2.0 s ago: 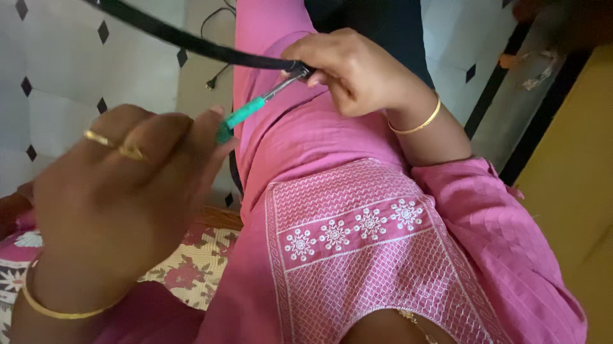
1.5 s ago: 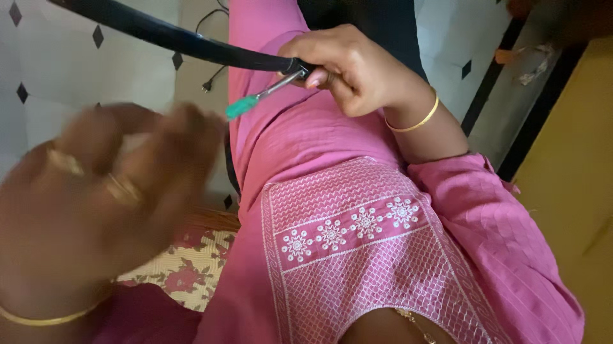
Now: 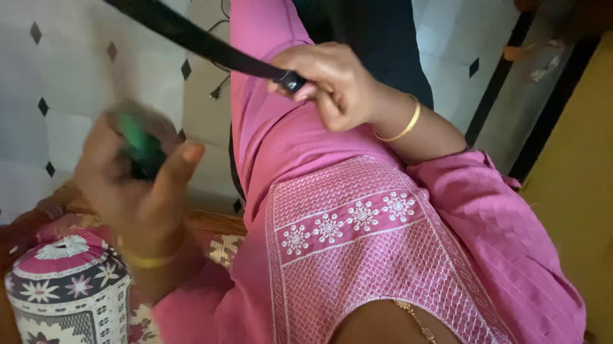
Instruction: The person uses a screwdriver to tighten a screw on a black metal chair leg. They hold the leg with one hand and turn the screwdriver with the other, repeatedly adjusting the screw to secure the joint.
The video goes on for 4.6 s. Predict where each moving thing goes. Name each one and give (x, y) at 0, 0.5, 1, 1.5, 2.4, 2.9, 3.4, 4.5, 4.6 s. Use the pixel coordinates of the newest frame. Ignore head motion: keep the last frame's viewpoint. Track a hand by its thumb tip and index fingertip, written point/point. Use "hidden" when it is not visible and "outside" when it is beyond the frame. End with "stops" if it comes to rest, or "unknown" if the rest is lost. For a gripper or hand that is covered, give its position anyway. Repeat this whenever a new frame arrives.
green-handled screwdriver: (132, 129) (173, 51) (157, 78) (167, 80) (199, 93) (236, 92) (191, 75) (209, 89) (206, 91)
black metal chair leg: (206, 44) (210, 43) (193, 63) (201, 69) (218, 80) (215, 58) (200, 64) (191, 62) (189, 63)
left hand: (217, 127)/(175, 106) (237, 55)/(220, 72) (227, 79)/(213, 96) (232, 89)/(216, 96) (269, 121)/(247, 111) (270, 110)/(254, 89) (219, 98)/(221, 84) (251, 106)/(242, 99) (251, 105)/(244, 98)
right hand: (304, 78)/(273, 80) (259, 106)/(241, 88) (258, 126)/(249, 47) (275, 137)/(268, 62) (300, 88)/(274, 47) (337, 42)/(286, 16) (285, 109)/(264, 99) (297, 97)/(277, 100) (292, 98)/(277, 105)

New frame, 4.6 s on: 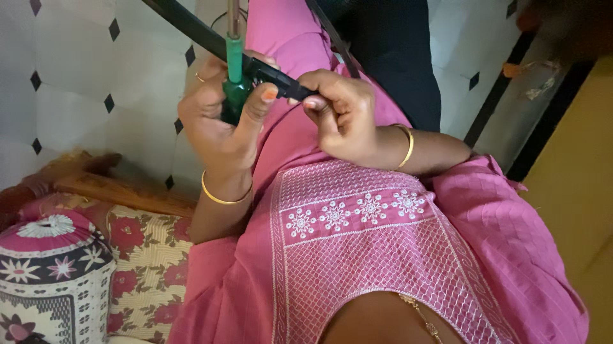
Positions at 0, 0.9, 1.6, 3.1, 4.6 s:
green-handled screwdriver: (235, 73) (275, 78) (249, 72) (322, 142) (349, 158)
black metal chair leg: (218, 45) (245, 39) (235, 37) (294, 29) (282, 43)
left hand: (278, 90)/(269, 83) (304, 105)/(293, 84) (280, 94)/(269, 78) (306, 113)/(301, 88) (311, 135)/(302, 125)
right hand: (312, 90)/(297, 95) (309, 109)/(288, 85) (310, 117)/(296, 99) (325, 82)/(305, 100) (322, 117)/(302, 105)

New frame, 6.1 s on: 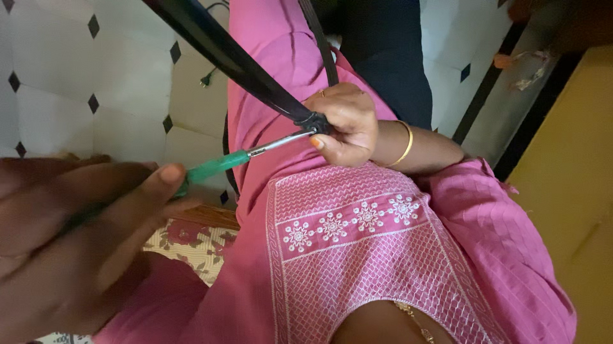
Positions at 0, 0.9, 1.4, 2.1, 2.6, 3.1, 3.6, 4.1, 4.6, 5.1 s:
green-handled screwdriver: (199, 172) (182, 134) (117, 161) (228, 133) (217, 148) (240, 178) (255, 172) (271, 191) (270, 180) (259, 189)
black metal chair leg: (233, 59) (214, 61) (238, 51) (269, 10) (262, 23) (262, 32) (261, 39) (251, 33) (253, 36) (249, 46)
left hand: (161, 206)/(172, 173) (172, 166)/(169, 120) (213, 191)/(155, 140) (318, 95)/(258, 112) (306, 110)/(262, 106) (314, 118)/(259, 130) (316, 125)/(266, 140) (320, 133)/(268, 148) (315, 127)/(268, 138) (315, 142)/(273, 143)
right hand: (314, 140)/(311, 126) (306, 136)/(313, 127) (318, 132)/(329, 126) (314, 80)/(315, 104) (306, 94)/(296, 105) (305, 107)/(295, 112) (301, 107)/(292, 109) (304, 114)/(290, 113) (299, 111)/(284, 110) (300, 125)/(294, 130)

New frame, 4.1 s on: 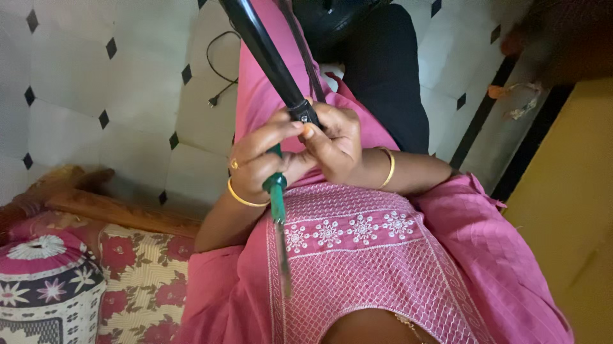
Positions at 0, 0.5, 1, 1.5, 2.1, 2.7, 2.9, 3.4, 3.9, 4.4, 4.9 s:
green-handled screwdriver: (277, 198) (276, 187) (266, 196) (281, 217) (282, 199) (283, 208) (293, 207) (279, 201) (277, 197) (293, 206) (155, 91)
black metal chair leg: (266, 55) (267, 58) (263, 66) (272, 73) (274, 63) (268, 65) (285, 63) (279, 67) stops
left hand: (324, 145)/(277, 157) (320, 140)/(276, 148) (319, 154)/(281, 153) (301, 150)/(281, 166) (320, 147)/(289, 155) (324, 147)/(295, 156) (330, 153)/(293, 163) (326, 151)/(286, 161) (328, 151)/(288, 155) (318, 142)/(287, 158) (189, 120)/(158, 90)
right hand: (310, 128)/(297, 127) (305, 125)/(292, 124) (306, 138)/(300, 143) (312, 148)/(300, 141) (314, 132)/(299, 132) (310, 135)/(307, 141) (317, 132)/(304, 130) (315, 139)/(301, 133) (315, 138)/(307, 142) (315, 140)/(297, 127) (319, 147)/(318, 148)

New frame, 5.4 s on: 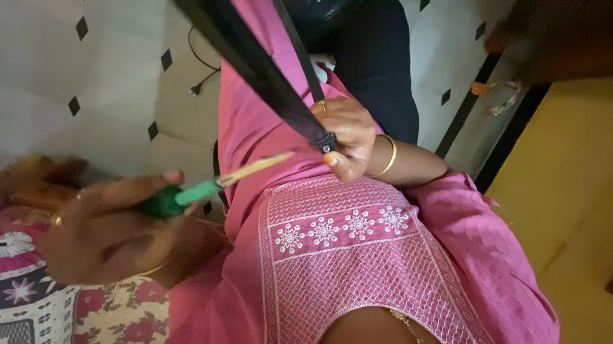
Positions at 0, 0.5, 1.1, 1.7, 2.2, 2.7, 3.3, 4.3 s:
green-handled screwdriver: (187, 197) (215, 179) (199, 166) (207, 144) (205, 148) (214, 142) (221, 129) (223, 131)
black metal chair leg: (259, 71) (271, 65) (266, 62) (261, 60) (255, 60) (254, 62) stops
left hand: (187, 218)/(188, 209) (186, 228)/(146, 179) (151, 180)/(100, 159) (164, 159)/(145, 128) (176, 162)/(144, 129) (177, 153)/(153, 121) (209, 135)/(159, 107) (216, 158)/(167, 114)
right hand: (327, 156)/(322, 143) (327, 149)/(319, 137) (322, 143)/(318, 133) (324, 140)/(317, 125) (319, 141)/(320, 132) (318, 141)/(319, 131) (317, 138)/(316, 128) (320, 140)/(312, 127)

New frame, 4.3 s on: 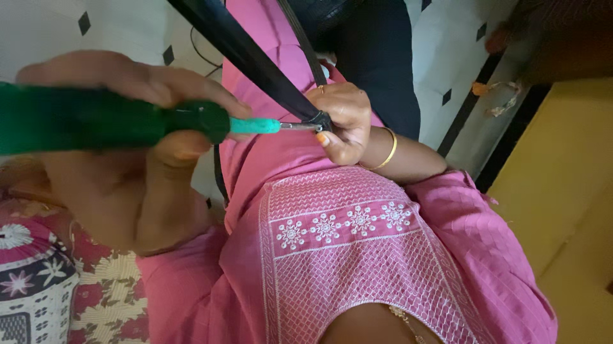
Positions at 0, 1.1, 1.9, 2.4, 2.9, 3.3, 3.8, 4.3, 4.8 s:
green-handled screwdriver: (218, 123) (208, 123) (212, 140) (205, 145) (210, 141) (210, 144) (198, 137) (206, 138) (210, 129)
black metal chair leg: (249, 57) (253, 54) (262, 55) (264, 55) (254, 55) (239, 53) (250, 53) (243, 55) (238, 55)
left hand: (211, 151)/(159, 104) (209, 140)/(145, 93) (195, 150)/(182, 158) (146, 172)/(146, 176) (171, 150)/(172, 157) (177, 156)/(177, 157) (148, 150)/(143, 153) (159, 156)/(153, 163) (220, 133)/(96, 19)
right hand: (319, 134)/(311, 121) (322, 133)/(316, 121) (323, 133)/(325, 125) stops

